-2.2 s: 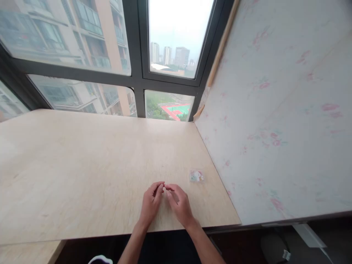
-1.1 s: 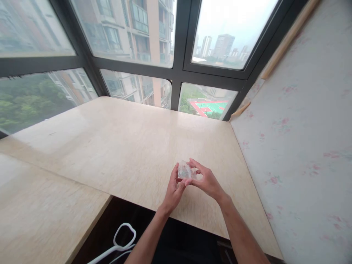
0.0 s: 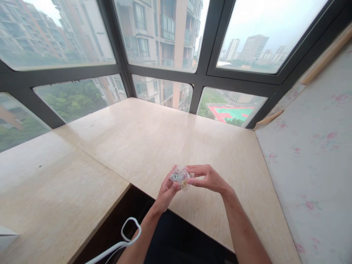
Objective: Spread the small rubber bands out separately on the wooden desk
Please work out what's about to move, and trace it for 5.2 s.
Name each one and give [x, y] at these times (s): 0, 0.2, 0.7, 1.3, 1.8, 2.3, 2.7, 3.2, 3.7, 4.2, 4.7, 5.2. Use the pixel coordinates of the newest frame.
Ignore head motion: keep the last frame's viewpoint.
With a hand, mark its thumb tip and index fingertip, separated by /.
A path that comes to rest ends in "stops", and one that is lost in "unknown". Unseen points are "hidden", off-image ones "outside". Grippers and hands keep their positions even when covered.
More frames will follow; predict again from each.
clear plastic box: [179, 179] [168, 175] [130, 147] [138, 140] [148, 147] [199, 172] [222, 182] [236, 187] [237, 188] stops
clear plastic lid: [184, 175] [192, 167] [197, 172] [194, 174] [201, 171] [242, 163] [253, 173] stops
bunch of small colored rubber bands: [179, 180] [168, 176] [130, 148] [155, 148] [155, 148] [155, 148] [155, 148] [155, 148] [155, 148] [155, 148] [149, 145] [147, 143]
left hand: [178, 182]/[177, 166] [164, 176]/[168, 163] [127, 143]/[133, 141] [146, 138]/[141, 136] [141, 143]/[148, 142] [202, 180]/[196, 163] [228, 194]/[224, 175] [241, 199]/[237, 177] [237, 197]/[236, 176] [190, 164]/[187, 153] [147, 143]/[143, 141] [141, 134]/[139, 139]
right hand: [189, 183]/[183, 172] [192, 173]/[189, 161] [196, 177]/[196, 168] [195, 180]/[194, 170] [200, 174]/[199, 167] [250, 162]/[243, 160] [254, 172]/[255, 170] [248, 170]/[250, 166] [257, 165]/[260, 165] [220, 168]/[216, 168] [208, 172]/[205, 171] [206, 173]/[203, 171]

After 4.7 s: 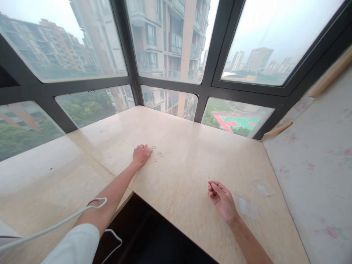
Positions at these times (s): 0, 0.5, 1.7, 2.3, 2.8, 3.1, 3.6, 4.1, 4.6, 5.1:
left hand: [152, 150]/[148, 148] [146, 141]/[144, 146] [158, 142]/[158, 140] [157, 156]/[160, 153] [149, 146]/[149, 147] [145, 146]/[143, 146] [163, 151]/[163, 154] [203, 180]/[203, 185] [203, 183]/[205, 184] [190, 174]/[192, 174]
right hand: [213, 185]/[210, 183] [211, 185]/[208, 183] [208, 187]/[204, 186] stops

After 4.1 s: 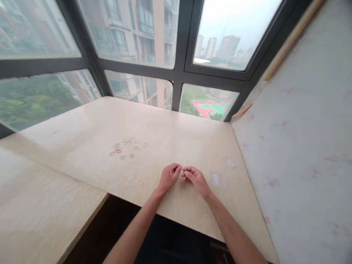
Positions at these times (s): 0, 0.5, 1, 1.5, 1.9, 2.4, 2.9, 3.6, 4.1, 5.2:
bunch of small colored rubber bands: [127, 148] [127, 148] [127, 148] [132, 145] [149, 148] [149, 149] stops
left hand: [182, 167]/[182, 171] [182, 170]/[184, 170] [169, 164]/[171, 163] [149, 152]/[145, 146] [156, 155]/[153, 146] [144, 154]/[144, 149] [143, 164]/[141, 156] [164, 174]/[167, 173] stops

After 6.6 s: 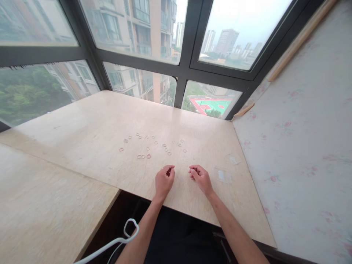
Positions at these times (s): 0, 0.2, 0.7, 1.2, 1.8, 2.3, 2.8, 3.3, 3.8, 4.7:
small yellow rubber band: [165, 147] [165, 147] [165, 147] [165, 147] [166, 147] [168, 149] [215, 164] [227, 168] [227, 168] hidden
left hand: [172, 169]/[175, 168] [172, 170]/[175, 168] [173, 171]/[176, 170] [173, 171]/[176, 169] [174, 172]/[176, 170] [173, 171]/[176, 169] [175, 171]/[176, 170] [176, 171]/[176, 170] [176, 172]/[176, 170] [145, 151]/[147, 152]
right hand: [191, 169]/[189, 169] [190, 169]/[189, 169] [179, 156]/[179, 154] [167, 148]/[166, 146] [167, 147]/[167, 147] [170, 151]/[169, 151] [214, 167]/[216, 168] [226, 169]/[224, 167] [222, 191]/[221, 191] [222, 192]/[220, 191]

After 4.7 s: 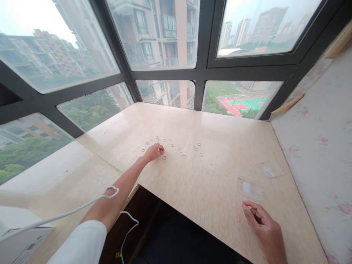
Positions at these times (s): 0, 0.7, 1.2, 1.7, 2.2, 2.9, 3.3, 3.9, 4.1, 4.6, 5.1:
small yellow rubber band: [163, 152] [166, 151] [232, 167] [243, 181] [243, 181] hidden hidden hidden hidden hidden hidden
small yellow rubber band: [160, 157] [160, 157] [160, 157] [160, 157] [160, 157] [160, 157] [161, 158] [161, 159] [162, 162] [202, 158] [249, 180]
left hand: [162, 152]/[164, 153] [168, 149]/[168, 151] [235, 167]/[232, 166] [242, 171]/[245, 171] [210, 179]/[212, 184] [202, 183]/[203, 182] [194, 171]/[194, 166] [196, 172]/[196, 166] [198, 176]/[199, 172] [202, 179]/[205, 182] [204, 179]/[206, 181]
right hand: [244, 208]/[244, 207] [244, 207]/[243, 207] [245, 203]/[241, 204] [246, 205]/[241, 204] [245, 204]/[241, 205] [172, 157]/[171, 156] [162, 160]/[162, 160] [162, 162]/[163, 162] [163, 165]/[163, 165] [200, 161]/[204, 162] [251, 180]/[254, 182]

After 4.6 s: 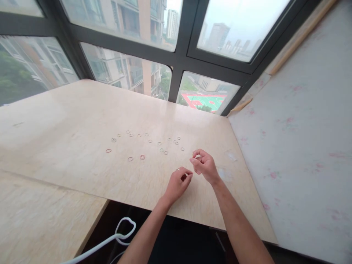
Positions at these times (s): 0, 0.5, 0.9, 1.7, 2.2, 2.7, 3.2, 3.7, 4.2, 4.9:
small yellow rubber band: [192, 155] [229, 169] [220, 167] hidden hidden hidden hidden hidden hidden hidden
small yellow rubber band: [139, 135] [139, 135] [139, 135] [139, 135] [139, 135] [140, 135] [166, 134] [228, 157] [229, 165] [222, 169]
left hand: [190, 176]/[193, 177] [192, 175]/[193, 177] [192, 174]/[193, 176] [162, 150]/[161, 150] [136, 138]/[139, 137] [135, 139]/[138, 139] [166, 135]/[164, 136] [219, 158]/[222, 160] [219, 162]/[222, 166] [186, 180]/[190, 182]
right hand: [191, 159]/[193, 159] [230, 169]/[230, 170] [228, 168]/[228, 169] [220, 190]/[220, 190] [220, 191]/[219, 190] [220, 190]/[220, 190] [220, 189]/[219, 190] [221, 188]/[219, 189] [221, 188]/[218, 189] [192, 178]/[191, 178]

